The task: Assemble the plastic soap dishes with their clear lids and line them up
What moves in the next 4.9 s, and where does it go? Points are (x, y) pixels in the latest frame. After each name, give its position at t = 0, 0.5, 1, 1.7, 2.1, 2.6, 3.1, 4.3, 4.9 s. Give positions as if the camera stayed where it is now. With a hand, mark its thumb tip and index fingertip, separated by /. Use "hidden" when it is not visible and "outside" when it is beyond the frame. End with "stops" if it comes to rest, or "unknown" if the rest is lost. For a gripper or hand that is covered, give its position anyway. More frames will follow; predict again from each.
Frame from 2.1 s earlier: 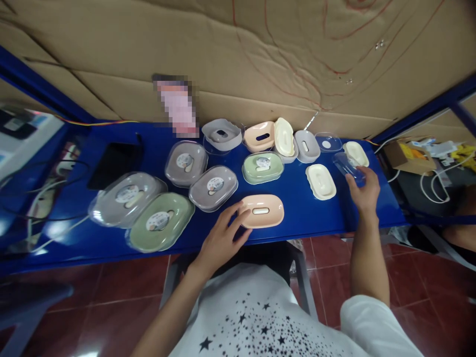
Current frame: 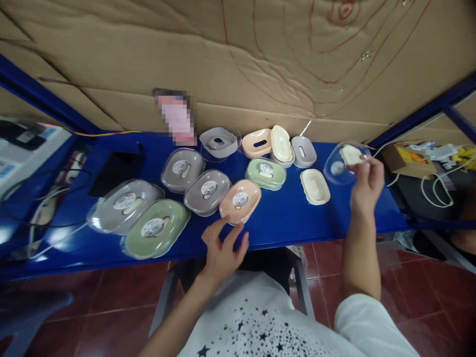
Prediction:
clear lid with sticker: (346, 164) (278, 225) (275, 225) (270, 225) (269, 225) (270, 222) stops
cream soap dish base: (315, 186) (315, 186) (310, 189) (316, 201) (316, 201) (313, 200) (304, 210) (307, 201) (288, 206)
grey slotted soap dish: (303, 151) (303, 151) (303, 151) (313, 161) (333, 161) (336, 175) (338, 173) (338, 189) (306, 197)
left hand: (246, 232)/(245, 221) (272, 242)/(278, 230) (268, 240)/(271, 230) (265, 240)/(267, 230) stops
right hand: (359, 165)/(352, 158) (291, 205)/(279, 201) (312, 197)/(311, 185) (309, 175)/(313, 162) (329, 174)/(330, 167) (311, 218)/(310, 203) (323, 195)/(323, 181) (312, 220)/(309, 214) (309, 216)/(304, 205)

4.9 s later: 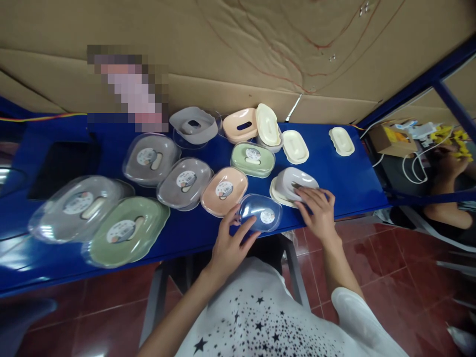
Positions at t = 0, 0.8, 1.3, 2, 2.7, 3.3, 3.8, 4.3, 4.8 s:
peach soap dish: (224, 191) (224, 191) (224, 191) (224, 191) (230, 177) (220, 157) stops
clear lid with sticker: (224, 189) (224, 189) (224, 189) (224, 189) (229, 175) (219, 153) stops
clear lid with sticker: (260, 213) (249, 220) (276, 221) (283, 191) (254, 219) (231, 186) stops
grey slotted soap dish: (296, 184) (281, 191) (281, 191) (282, 194) (253, 221) (230, 189) stops
cream soap dish base: (268, 124) (268, 124) (268, 124) (268, 124) (268, 124) (271, 124) (314, 178) (301, 182) (301, 182)
grey slotted soap dish: hidden (279, 146) (279, 146) (279, 146) (279, 146) (279, 146) (279, 146) (274, 131) (316, 170)
left hand: (255, 230)/(254, 220) (246, 242)/(250, 234) (268, 235)/(280, 236) (269, 210)/(274, 190) (227, 204)/(238, 188) (232, 215)/(236, 202) (233, 217)/(235, 199) (233, 217)/(235, 200) (232, 219)/(236, 206)
right hand: (299, 203)/(295, 192) (273, 234)/(284, 207) (257, 249)/(294, 206) (287, 210)/(282, 186) (259, 239)/(252, 215) (269, 141)/(271, 135) (340, 179)/(336, 177) (283, 150)/(273, 143) (323, 191)/(320, 181)

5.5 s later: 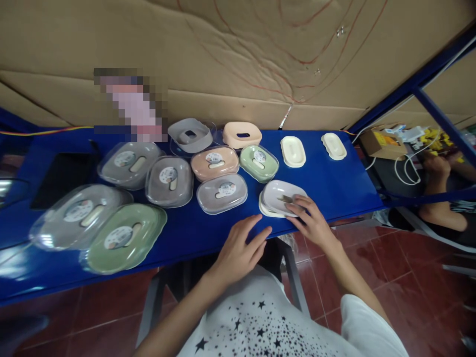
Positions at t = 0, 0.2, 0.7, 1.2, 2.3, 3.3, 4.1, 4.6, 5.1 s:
grey slotted soap dish: (285, 197) (289, 199) (271, 204) (279, 200) (232, 230) (238, 226) (252, 219) (252, 221) (296, 170)
clear lid with sticker: hidden hidden hidden hidden hidden (266, 181) (256, 217) (255, 219) (297, 168)
left hand: (259, 241)/(271, 230) (260, 230)/(267, 214) (262, 227)/(264, 208) (270, 222)/(273, 208) (232, 247)/(227, 236) (240, 243)/(236, 230) (255, 242)/(247, 211) (252, 239)/(244, 210) (245, 235)/(247, 220)
right hand: (293, 217)/(287, 204) (294, 219)/(289, 206) (286, 221)/(275, 212) (289, 216)/(284, 205) (218, 135)/(209, 123) (294, 175)/(290, 171) (270, 218)/(272, 198) (267, 237)/(267, 212) (302, 175)/(312, 164)

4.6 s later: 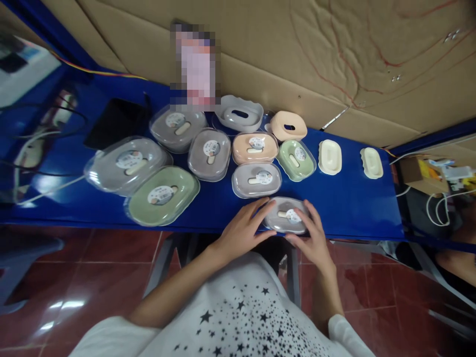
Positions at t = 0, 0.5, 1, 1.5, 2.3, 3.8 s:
grey slotted soap dish: (286, 216) (335, 178) (319, 172) stops
clear lid with sticker: (288, 214) (337, 175) (321, 170) stops
cream soap dish base: (329, 157) (329, 157) (329, 157) (340, 157) (275, 220) hidden
peach soap dish: (289, 126) (289, 126) (289, 126) (289, 126) (289, 126) (282, 217)
left hand: (274, 232)/(276, 202) (268, 226)/(274, 212) (268, 224)/(273, 216) (268, 221)/(272, 214) (264, 240)/(271, 228) (268, 234)/(279, 214)
right hand: (287, 234)/(295, 211) (336, 184)/(347, 176) (349, 156)/(343, 147) (340, 170)/(339, 169) (307, 144)/(296, 137) (295, 233)/(289, 220)

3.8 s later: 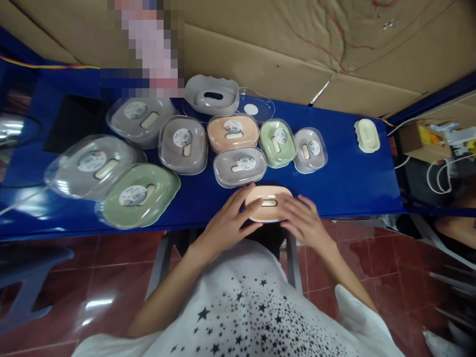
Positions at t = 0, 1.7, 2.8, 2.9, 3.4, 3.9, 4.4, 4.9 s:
peach soap dish: (269, 203) (267, 204) (265, 203) (264, 204) (276, 190) (279, 184) stops
clear lid with sticker: (255, 107) (248, 106) (263, 201) (263, 202) (274, 189) (277, 181) stops
grey slotted soap dish: (212, 95) (212, 95) (212, 95) (212, 95) (212, 95) (213, 93) (247, 237) (247, 231)
left hand: (258, 222)/(266, 201) (257, 222)/(260, 207) (257, 221)/(258, 188) (256, 221)/(258, 188) (255, 218)/(258, 190) (253, 218)/(259, 199) (232, 274)/(217, 209) (239, 263)/(222, 210)
right hand: (287, 218)/(277, 206) (247, 115)/(256, 112) (282, 203)/(276, 187) (282, 204)/(277, 187) (300, 191)/(299, 175) (234, 100)/(230, 102) (280, 227)/(268, 223) (303, 208)/(297, 197)

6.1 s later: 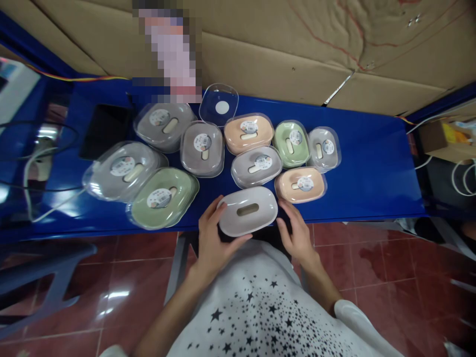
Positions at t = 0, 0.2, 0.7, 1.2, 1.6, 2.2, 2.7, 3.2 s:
grey slotted soap dish: (248, 210) (249, 210) (249, 212) (255, 208) (254, 207) (265, 213) (260, 210) (257, 212)
clear lid with sticker: (219, 105) (219, 105) (219, 105) (219, 105) (218, 105) (277, 209) (262, 207) (260, 209)
left hand: (250, 233)/(226, 204) (252, 231)/(231, 202) (244, 232)/(241, 208) (245, 228)/(249, 209) (247, 227)/(249, 208) (254, 232)/(254, 193) (259, 229)/(257, 192) (256, 227)/(257, 191)
right hand: (280, 221)/(280, 202) (266, 230)/(265, 210) (267, 226)/(257, 218) (275, 205)/(260, 192) (225, 100)/(239, 105) (306, 203)/(290, 192) (261, 230)/(260, 196) (254, 235)/(246, 206)

